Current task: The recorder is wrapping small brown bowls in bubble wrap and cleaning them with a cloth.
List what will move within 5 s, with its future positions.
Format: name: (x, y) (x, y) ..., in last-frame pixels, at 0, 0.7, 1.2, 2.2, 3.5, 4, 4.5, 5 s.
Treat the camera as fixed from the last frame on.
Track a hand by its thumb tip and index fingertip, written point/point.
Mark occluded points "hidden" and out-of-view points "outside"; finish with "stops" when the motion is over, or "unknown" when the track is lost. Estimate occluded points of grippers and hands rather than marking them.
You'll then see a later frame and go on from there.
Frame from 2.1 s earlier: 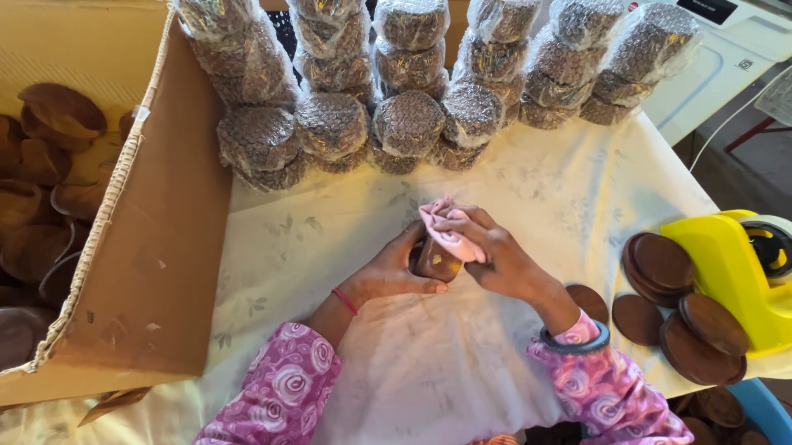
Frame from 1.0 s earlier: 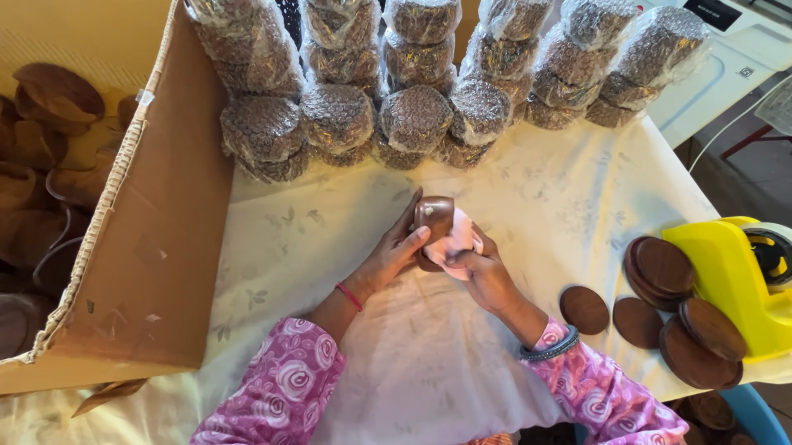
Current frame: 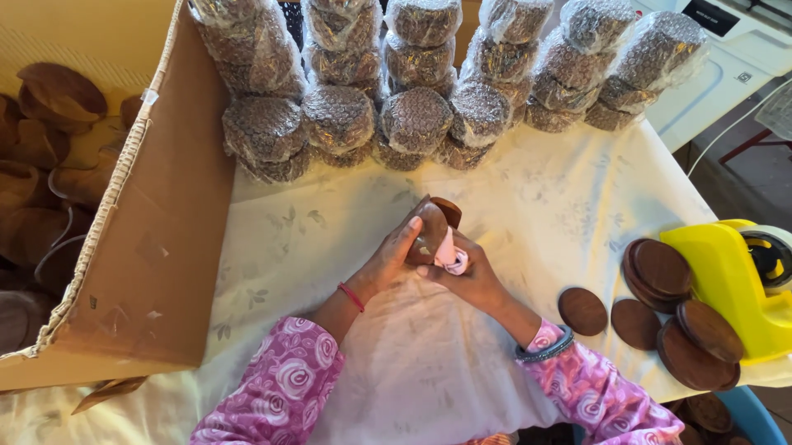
pink cloth: (450, 253) (458, 245) (458, 240) (466, 243) (458, 230) (429, 279) (436, 276) (475, 220)
left hand: (418, 221)/(430, 201) (426, 224)/(430, 191) (421, 222)/(438, 196) (425, 226)/(427, 194) (412, 214)/(440, 212) (420, 217)/(450, 224) (428, 225)/(435, 200) (397, 208)/(423, 204)
right hand: (424, 270)/(423, 241) (451, 256)/(436, 236) (451, 253)/(439, 228) (438, 257)/(436, 236) (446, 249)/(446, 220) (449, 285)/(426, 273) (449, 278)/(426, 265) (509, 213)/(491, 203)

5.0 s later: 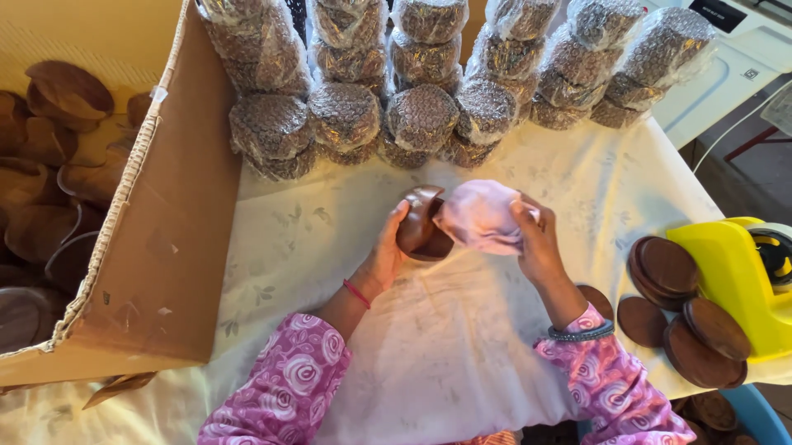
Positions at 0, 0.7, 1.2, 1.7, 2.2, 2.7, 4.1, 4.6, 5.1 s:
small brown wooden bowl: (423, 224) (435, 231) (428, 224) (431, 224) (433, 227) (461, 245) (444, 242) (434, 229) (430, 232)
pink cloth: (480, 216) (474, 237) (453, 240) (453, 244) (488, 207) (477, 217) (475, 220) (491, 206) (464, 210)
left hand: (402, 204)/(428, 201) (426, 214)/(448, 210) (420, 211)/(446, 207) (423, 213)/(443, 195) (422, 216)/(439, 200) (462, 261)/(464, 208) (440, 246)/(444, 222) (421, 236)/(430, 212) (419, 239)/(430, 214)
right hand: (514, 209)/(496, 200) (481, 213)/(506, 202) (433, 260)/(464, 205) (434, 266)/(438, 229) (489, 220)/(501, 195) (465, 237)/(468, 206) (469, 228)/(471, 199) (487, 216)/(495, 191) (463, 239)/(455, 209)

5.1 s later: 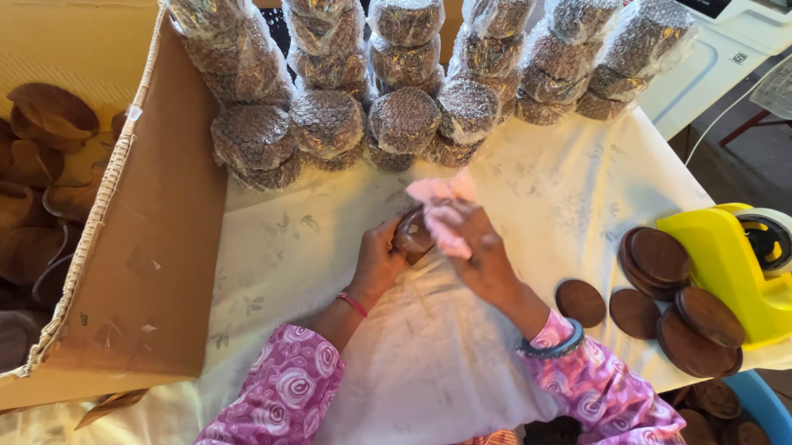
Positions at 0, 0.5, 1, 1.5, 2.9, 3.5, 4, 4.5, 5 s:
pink cloth: (445, 210) (469, 224) (458, 220) (451, 199) (465, 221) (446, 213) (466, 229) (464, 223) (450, 237)
left hand: (407, 241)/(416, 216) (430, 247)/(431, 220) (423, 231)/(434, 212) (419, 220)/(435, 211) (409, 231)/(412, 210) (415, 240)/(420, 213) (412, 234)/(413, 214) (397, 226)/(397, 204) (427, 242)/(410, 194)
right hand: (447, 239)/(437, 210) (455, 232)/(452, 214) (456, 233)/(453, 199) (441, 263)/(427, 233) (457, 232)/(456, 204) (441, 260)/(418, 229) (466, 216)/(454, 218) (460, 234)/(462, 219) (432, 257)/(431, 244)

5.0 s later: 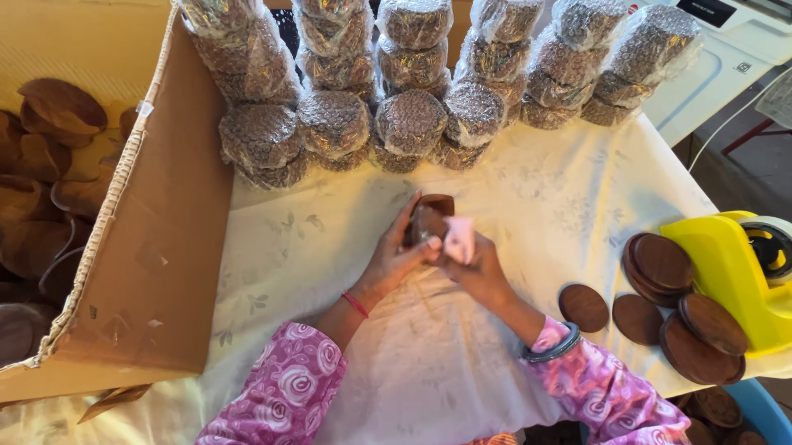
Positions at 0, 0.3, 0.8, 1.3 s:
pink cloth: (458, 239) (455, 254) (443, 258) (448, 260)
left hand: (436, 243)/(419, 194) (439, 244)/(426, 196) (434, 236)/(428, 197) (424, 225)/(429, 200)
right hand: (440, 258)/(439, 245) (455, 261)/(451, 247) (442, 273)/(434, 240) (447, 275)/(435, 261)

